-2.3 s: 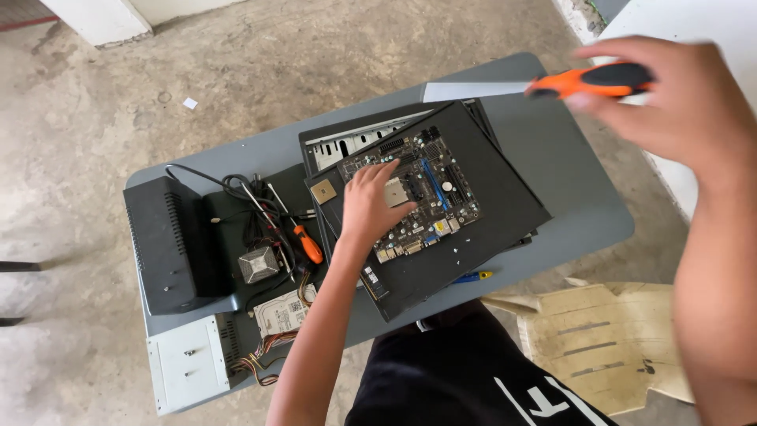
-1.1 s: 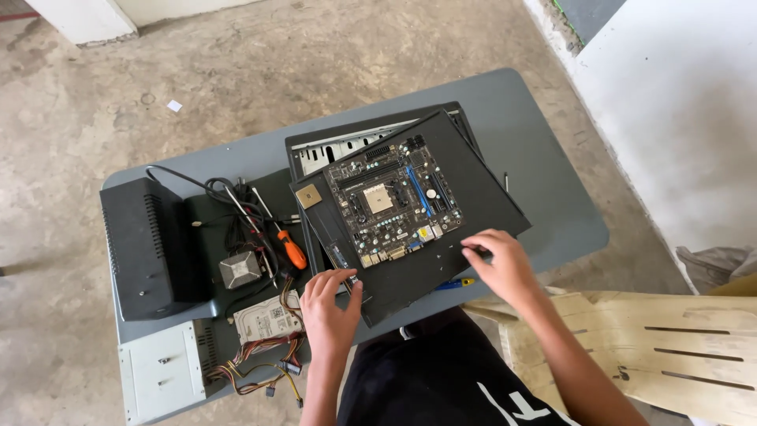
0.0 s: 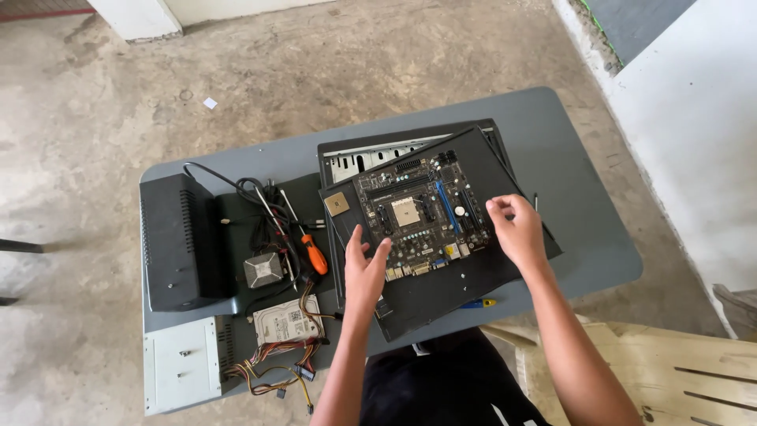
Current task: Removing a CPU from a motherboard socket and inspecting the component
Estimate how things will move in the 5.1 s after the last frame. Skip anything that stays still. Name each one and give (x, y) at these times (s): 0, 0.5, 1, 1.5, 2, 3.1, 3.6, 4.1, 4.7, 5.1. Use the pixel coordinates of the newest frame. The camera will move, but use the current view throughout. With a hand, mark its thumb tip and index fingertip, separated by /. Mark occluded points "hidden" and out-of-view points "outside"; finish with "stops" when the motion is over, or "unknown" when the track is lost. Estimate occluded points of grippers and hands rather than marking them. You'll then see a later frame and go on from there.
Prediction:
square CPU chip: (336, 204) (336, 204) (334, 199) (367, 192) (393, 190) (454, 270) (445, 279) (421, 253) (405, 166) (396, 206)
left hand: (392, 243)/(360, 227) (338, 223)/(323, 192) (335, 213)/(329, 198) (358, 201)/(365, 200) (371, 200)/(386, 190) (474, 311)/(425, 247) (479, 299)/(443, 248) (451, 273)/(415, 221) (364, 179)/(360, 151) (375, 219)/(369, 201)
right hand: (489, 203)/(493, 205) (498, 232)/(501, 223) (502, 229)/(507, 221) (431, 217)/(437, 189) (399, 208)/(397, 183) (469, 222)/(450, 289) (457, 236)/(449, 291) (440, 270)/(421, 224) (411, 183)/(418, 121) (410, 213)/(399, 195)

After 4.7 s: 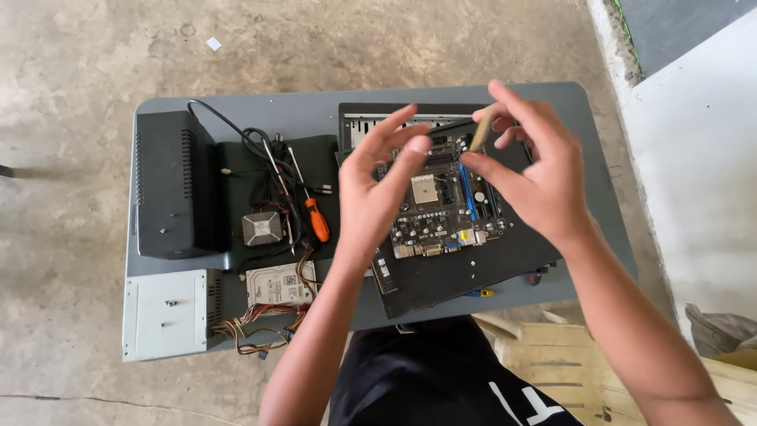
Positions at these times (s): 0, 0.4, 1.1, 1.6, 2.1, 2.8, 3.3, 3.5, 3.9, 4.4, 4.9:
square CPU chip: (481, 133) (429, 181) (427, 190) (426, 189) (426, 189) (426, 189) (425, 189) (425, 189) (426, 189) (429, 162) (435, 183)
left hand: (422, 141)/(417, 110) (398, 191)/(395, 171) (416, 191)/(400, 175) (415, 195)/(400, 177) (414, 194)/(401, 176) (414, 194)/(400, 176) (414, 195)/(400, 176) (414, 196)/(401, 176) (414, 196)/(400, 177) (436, 171)/(421, 165) (430, 168)/(434, 172)
right hand: (464, 156)/(494, 85) (435, 191)/(427, 169) (432, 202)/(428, 183) (432, 201)/(430, 184) (430, 201)/(430, 182) (431, 201)/(429, 181) (431, 200)/(429, 180) (431, 201)/(428, 181) (427, 202)/(428, 182) (422, 176)/(437, 157) (448, 193)/(432, 161)

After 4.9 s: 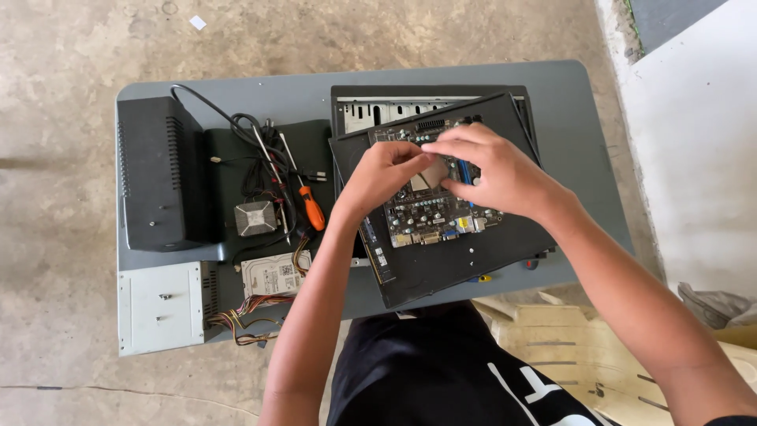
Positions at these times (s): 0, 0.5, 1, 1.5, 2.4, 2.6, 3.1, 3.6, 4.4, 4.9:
left hand: (427, 157)/(431, 160) (423, 150)/(423, 155) (399, 146)/(393, 141) (404, 177)/(385, 147) (413, 182)/(380, 144) (413, 182)/(380, 144) (412, 182)/(380, 145) (419, 180)/(376, 140) stops
right hand: (446, 183)/(429, 149) (432, 184)/(427, 146) (428, 181)/(430, 153) (423, 190)/(429, 169) (424, 191)/(430, 167) (424, 190)/(428, 168) (423, 188)/(427, 166) (460, 155)/(460, 149) (443, 184)/(448, 171) (441, 186)/(444, 172)

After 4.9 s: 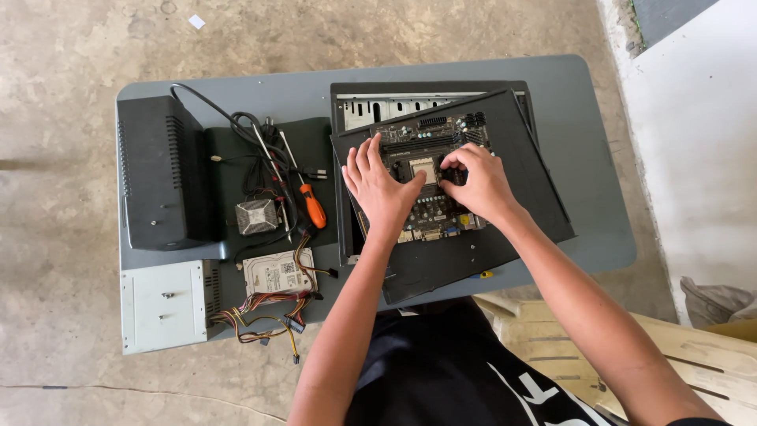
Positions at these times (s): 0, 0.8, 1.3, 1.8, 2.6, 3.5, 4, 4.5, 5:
left hand: (421, 178)/(378, 137) (427, 190)/(419, 165) stops
right hand: (442, 183)/(445, 168) (442, 188)/(441, 173) (438, 186)/(442, 174) (442, 178)/(445, 174) (449, 157)/(445, 155) (445, 152)/(443, 149) (445, 170)/(446, 169) (438, 186)/(446, 186) (443, 188)/(444, 184)

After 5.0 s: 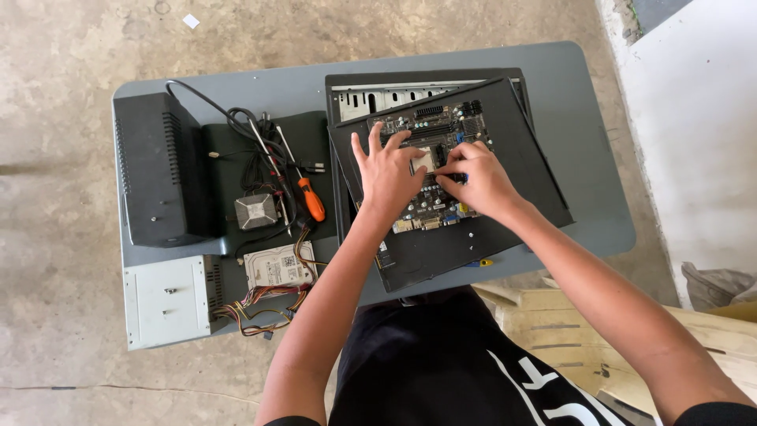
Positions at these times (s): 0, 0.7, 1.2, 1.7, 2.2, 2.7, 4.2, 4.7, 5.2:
square CPU chip: (421, 162) (421, 162) (421, 162) (426, 161) (395, 182) (286, 205) hidden hidden (300, 202)
motherboard: (434, 167) (434, 167) (434, 167) (437, 169) (413, 186) (307, 201) hidden hidden (321, 199)
black case side panel: (451, 185) (451, 185) (451, 185) (451, 185) (449, 193) (457, 177) (621, 233) (568, 197) (562, 174)
black RAM stick: (383, 248) (383, 248) (383, 248) (383, 248) (383, 248) (399, 237) (548, 223) (509, 211) (510, 202)
left hand: (421, 171)/(421, 157) (429, 178)/(424, 152) (414, 188)/(375, 179) (388, 151)/(380, 168) (356, 172)/(344, 199) (243, 217)/(258, 230) unknown
right hand: (440, 177)/(440, 173) (509, 188)/(509, 184) (502, 184)/(503, 177) (502, 188)/(503, 177) (558, 178)/(551, 201) (580, 182)/(576, 210) (714, 272)/(699, 290) (648, 211)/(643, 223) (645, 176)/(667, 174)

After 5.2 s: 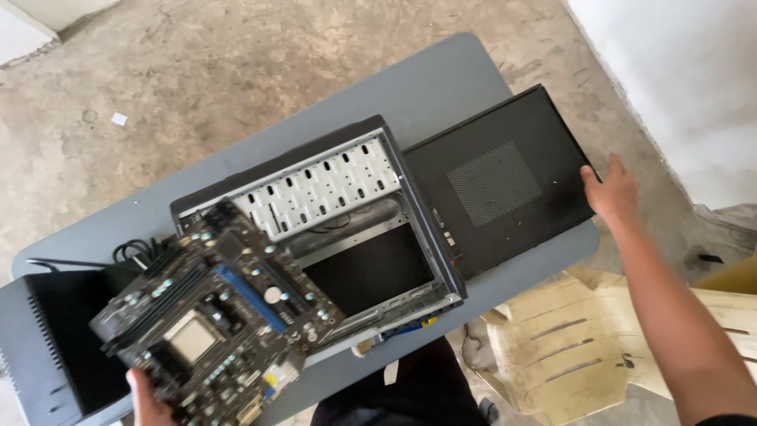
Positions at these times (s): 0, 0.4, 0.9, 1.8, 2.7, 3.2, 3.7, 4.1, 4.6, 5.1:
square CPU chip: (192, 338) (253, 311) (260, 328) (217, 403) outside outside (214, 408) (216, 408) (197, 425) outside
motherboard: (219, 322) (276, 310) (286, 327) (243, 397) (223, 419) (220, 421) (238, 403) (240, 401) (222, 417) (218, 422)
black RAM stick: (446, 234) (452, 237) (384, 271) (181, 370) (184, 371) (194, 333) (210, 324) (196, 338) (197, 370) (196, 365)
left hand: (142, 364)/(172, 345) (195, 330)/(229, 319) (202, 347)/(224, 336) (156, 424)/(205, 402) (123, 414)/(193, 384) (123, 419)/(190, 397) (144, 406)/(202, 390) (148, 406)/(204, 389) (117, 425)/(191, 400) outside/(186, 404)
right hand: (586, 167)/(614, 153) (479, 222)/(482, 221) (453, 228)/(456, 226) (197, 364)/(179, 367) (190, 371)/(179, 369) (201, 339)/(192, 326) (217, 326)/(212, 314) (210, 345)/(200, 336) (202, 366)/(195, 364) (205, 359)/(197, 358)

